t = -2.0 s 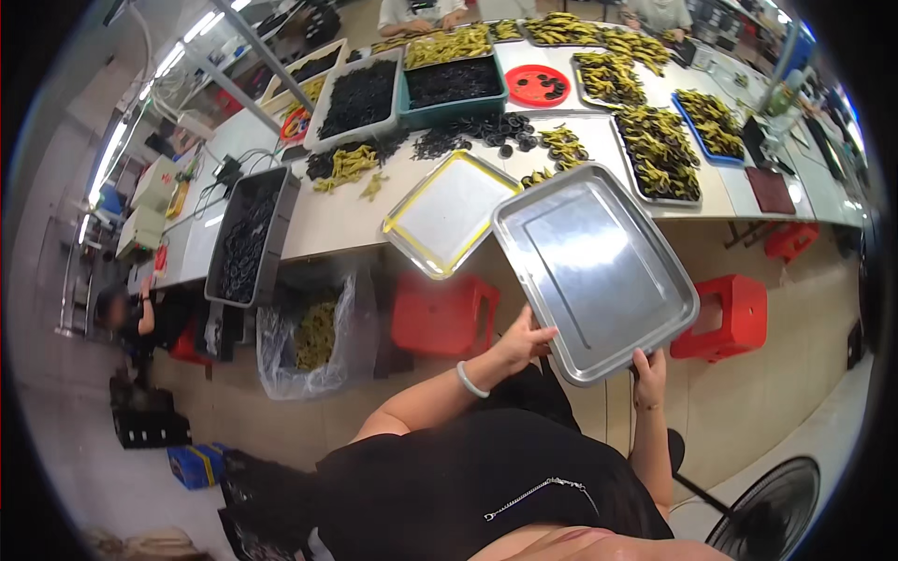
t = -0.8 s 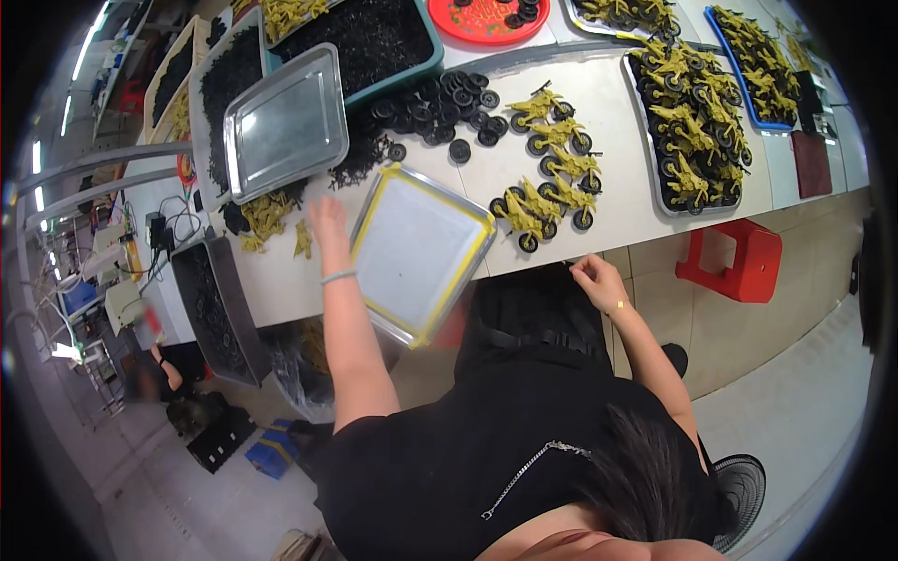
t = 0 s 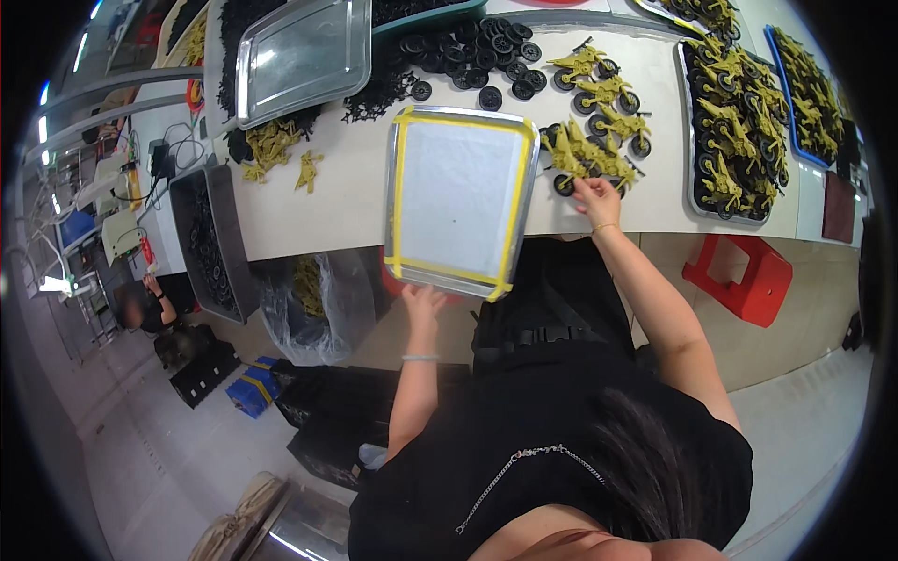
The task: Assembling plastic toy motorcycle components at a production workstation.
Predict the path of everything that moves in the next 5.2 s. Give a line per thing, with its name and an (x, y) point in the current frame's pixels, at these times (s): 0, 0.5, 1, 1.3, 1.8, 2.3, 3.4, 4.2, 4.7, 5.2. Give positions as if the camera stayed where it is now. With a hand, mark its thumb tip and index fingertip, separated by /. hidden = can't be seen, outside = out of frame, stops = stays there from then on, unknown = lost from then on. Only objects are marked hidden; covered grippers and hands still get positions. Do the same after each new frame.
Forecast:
steel tray with white liner and yellow tape: (459, 202) (470, 192) stops
yellow toy motorcycle: (568, 161) (568, 161) (568, 161) (556, 150) (419, 135) (434, 134) stops
yellow toy motorcycle: (586, 150) (586, 150) (586, 150) (586, 150) (586, 150) (575, 133) (409, 159) (432, 160) stops
yellow toy motorcycle: (616, 165) (616, 165) (616, 165) (616, 165) (616, 165) (616, 165) (616, 165) (627, 161) (424, 185) (436, 186)
left hand: (428, 286)/(413, 283) (409, 250)/(392, 233) (411, 249)/(400, 229) (415, 261)/(405, 240) (421, 250)/(408, 225) (425, 151)/(424, 127) (418, 178)/(406, 151) (425, 177)/(413, 154) (409, 180)/(399, 160) (427, 203)/(417, 182)
right hand: (574, 180)/(579, 186) (609, 172)/(613, 166) (601, 160)/(610, 161) (611, 163)/(614, 160) (460, 132)/(464, 125) (612, 150)/(623, 136) (446, 165)/(435, 147) (644, 171)/(654, 158) (450, 196)/(442, 177) (565, 115)/(582, 94)

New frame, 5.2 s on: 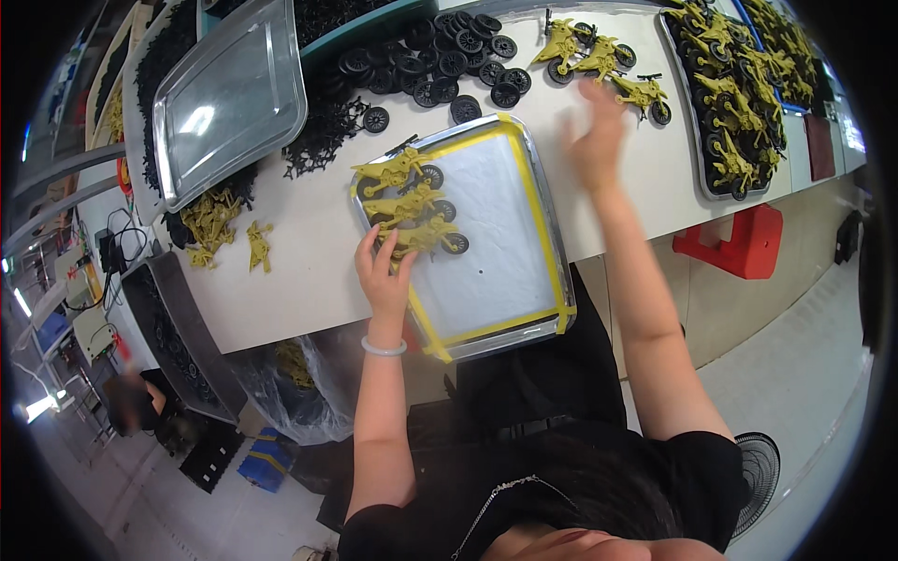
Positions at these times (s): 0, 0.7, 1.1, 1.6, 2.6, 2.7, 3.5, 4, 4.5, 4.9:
steel tray with white liner and yellow tape: (466, 238) (466, 238) (466, 238) (466, 238) (466, 238) (466, 238) (466, 238) (466, 238) (466, 236) (485, 239)
yellow toy motorcycle: (640, 95) (452, 276) (436, 261) stops
yellow toy motorcycle: (600, 59) (600, 59) (600, 59) (609, 56) (441, 289) (445, 289) (459, 285) (454, 284) stops
yellow toy motorcycle: (561, 43) (561, 43) (561, 43) (561, 43) (561, 43) (561, 43) (611, 83) (461, 322) (456, 301) (456, 301)
left hand: (412, 255)/(395, 234) (417, 253)/(394, 230) (429, 286)/(405, 260) (429, 281)/(411, 261) (419, 300)/(407, 280) (426, 303)/(415, 283) (442, 302)/(431, 284) (435, 304)/(423, 282) (408, 317)/(404, 301) (420, 325)/(424, 306)
right hand: (562, 116)/(580, 88) (461, 280)/(468, 250) (449, 272)/(462, 235) (613, 56)/(629, 32) (458, 297)/(469, 265) (455, 298)/(467, 265) (612, 75)/(616, 65) (467, 331)/(479, 308) (511, 293)/(531, 252) (577, 288)/(584, 277)

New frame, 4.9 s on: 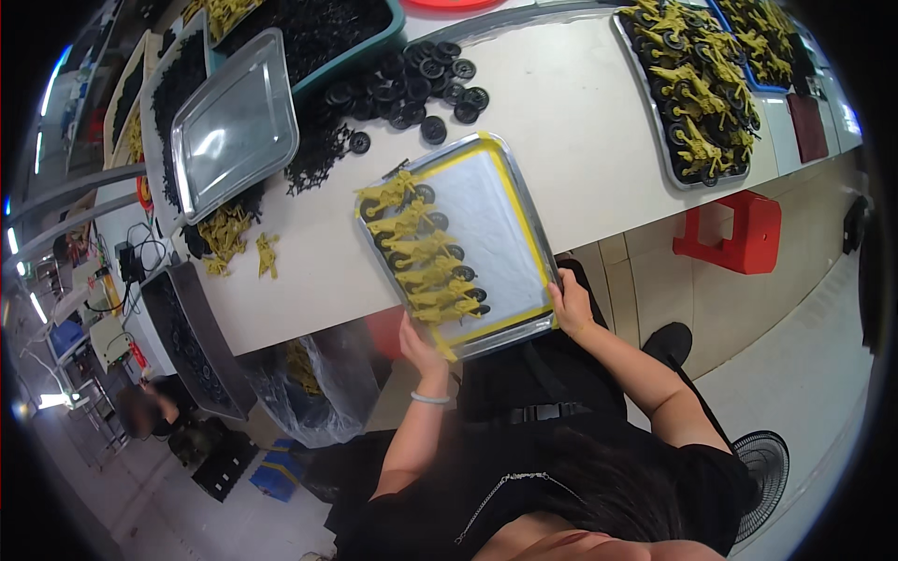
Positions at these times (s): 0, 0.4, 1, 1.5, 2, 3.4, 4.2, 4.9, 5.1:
steel tray with white liner and yellow tape: (460, 245) (553, 223) (572, 171) (570, 156) (542, 119) (530, 108) stops
left hand: (404, 325)/(410, 309) (480, 292)/(482, 279) (500, 222)/(494, 213) (483, 83)/(474, 62) (441, 116)/(427, 87) (354, 342)/(365, 327) (341, 340)/(338, 322) (365, 317)/(364, 294) (363, 316)/(360, 293)
right hand: (551, 286)/(557, 275) (625, 272)/(630, 262) (634, 243)/(626, 250) (651, 232)/(648, 240) (629, 193)/(643, 180) (583, 281)/(603, 274) (500, 249)/(514, 238) (428, 262)/(429, 242) (426, 286)/(427, 264)

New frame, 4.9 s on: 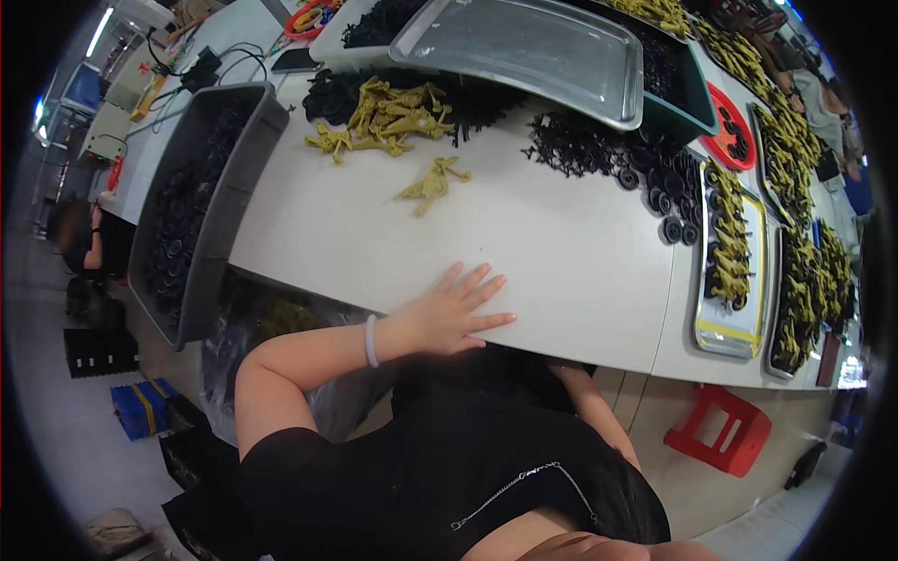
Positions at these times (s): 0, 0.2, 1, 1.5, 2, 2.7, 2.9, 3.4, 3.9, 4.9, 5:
yellow plastic motorcycle body: (432, 184) (432, 184) (424, 169) (534, 238) (529, 239) (601, 216) stops
yellow plastic motorcycle body: (331, 142) (331, 142) (331, 142) (331, 142) (334, 149) (536, 213) (516, 207) (525, 208) (528, 200) stops
yellow plastic motorcycle body: hidden hidden hidden hidden hidden hidden hidden hidden (350, 121) (528, 254) (514, 261)
yellow plastic motorcycle half shell: hidden hidden hidden hidden hidden hidden hidden (354, 176) (321, 178) stops
left hand: (482, 347)/(514, 319) (481, 344)/(512, 316) (421, 174)/(440, 165) (509, 244)/(521, 219) (317, 163)/(326, 143) (524, 242)/(538, 224) (532, 241)/(543, 237) (349, 171)/(348, 164) (342, 132)/(332, 121) (522, 277)/(537, 262) (534, 279)/(538, 275)
right hand: (539, 333)/(547, 315) (531, 355)/(541, 334) (574, 317)/(572, 301) (581, 285)/(577, 274) (552, 266)/(546, 230) (554, 263)/(564, 240) (541, 256)/(549, 250) (552, 250)/(559, 248) (555, 241)/(564, 229) (533, 286)/(546, 262) (540, 288)/(557, 268)

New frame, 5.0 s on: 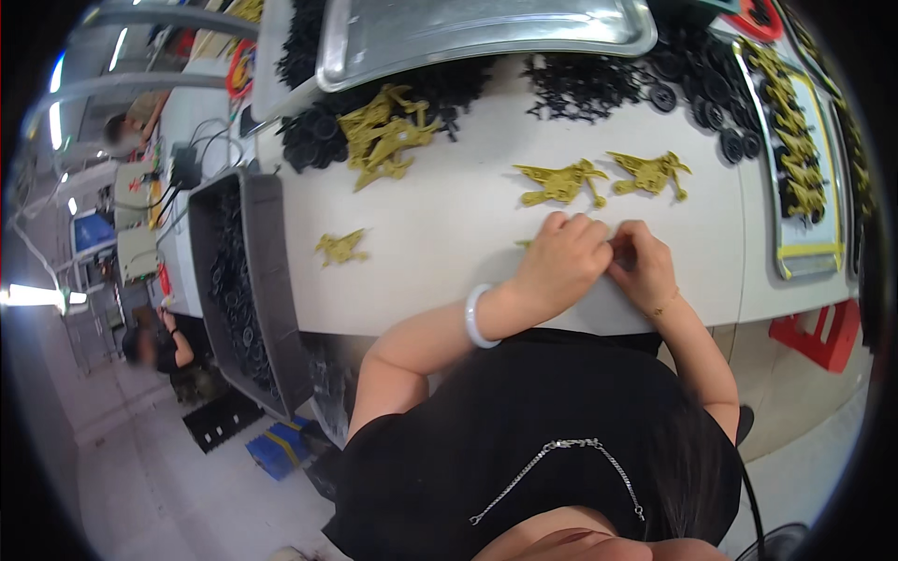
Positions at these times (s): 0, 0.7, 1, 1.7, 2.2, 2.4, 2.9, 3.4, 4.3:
yellow plastic motorcycle body: (568, 245) (611, 247) (666, 209) stops
yellow plastic motorcycle body: hidden (399, 138) (397, 139) (565, 255) (586, 257) (570, 258) (570, 257) (579, 237) (572, 237)
yellow plastic motorcycle half shell: hidden (385, 237) (381, 246) (373, 267) stops
yellow plastic motorcycle half shell: hidden hidden hidden hidden hidden hidden (533, 226) (372, 228) (372, 228)
yellow plastic motorcycle half shell: hidden hidden hidden (362, 127) (362, 127) (362, 127) (362, 127) (362, 127) (317, 211)
left hand: (594, 263)/(598, 258) (376, 225)/(367, 214) (376, 183)/(368, 160) (538, 253)/(537, 241) (588, 279)/(598, 270) (578, 287)/(587, 276) (521, 264)/(533, 252) (353, 187)/(334, 176) (307, 232)/(297, 214)
right hand: (604, 261)/(617, 238) (650, 264)/(657, 250) (701, 238)/(707, 227) (597, 282)/(603, 266) (605, 282)/(617, 263) (596, 285)/(607, 271) (596, 277)/(610, 270) (622, 255)/(632, 250) (622, 257)/(629, 249)

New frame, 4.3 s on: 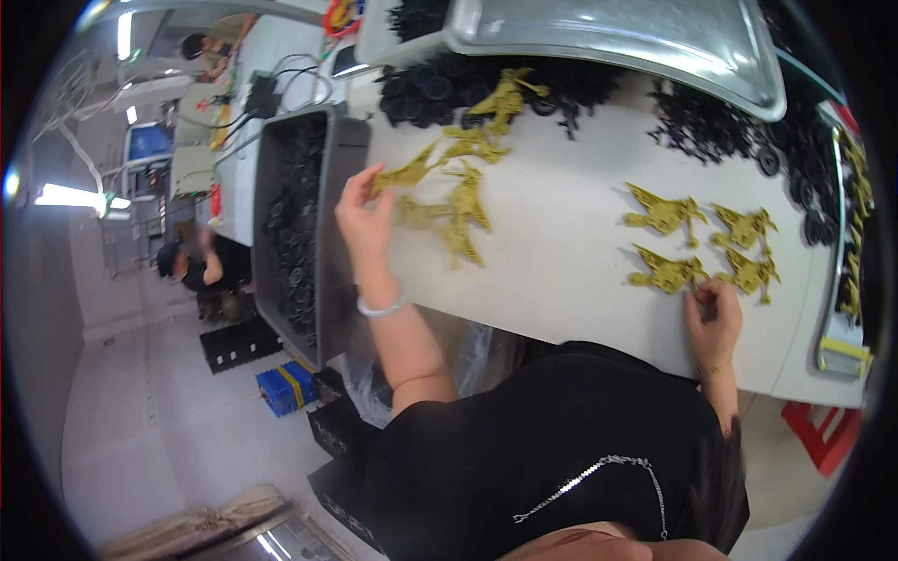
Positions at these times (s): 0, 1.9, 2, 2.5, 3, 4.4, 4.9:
yellow plastic motorcycle body: (505, 95) (505, 95) (505, 95) (573, 238) (556, 247) (578, 247) (578, 250)
yellow plastic motorcycle half shell: (407, 173) (409, 89) stops
yellow plastic motorcycle half shell: (474, 143) (474, 143) (474, 143) (474, 143) (474, 143) (412, 185) (410, 186)
black toy wheel: hidden (466, 119) (466, 119) (466, 119) (466, 119) (466, 119) (485, 133)
left hand: (388, 191)/(382, 169) (402, 103)/(384, 91) (459, 107)/(428, 81) (553, 245)/(566, 210) (598, 270)/(604, 260) (396, 186)/(383, 177) (494, 146)/(484, 133)
right hand: (691, 298)/(701, 292) (690, 292)/(699, 287) (689, 292)/(698, 287) (672, 304)/(684, 293) (610, 277)/(618, 273) (610, 270)/(624, 273) (799, 237)/(810, 220)

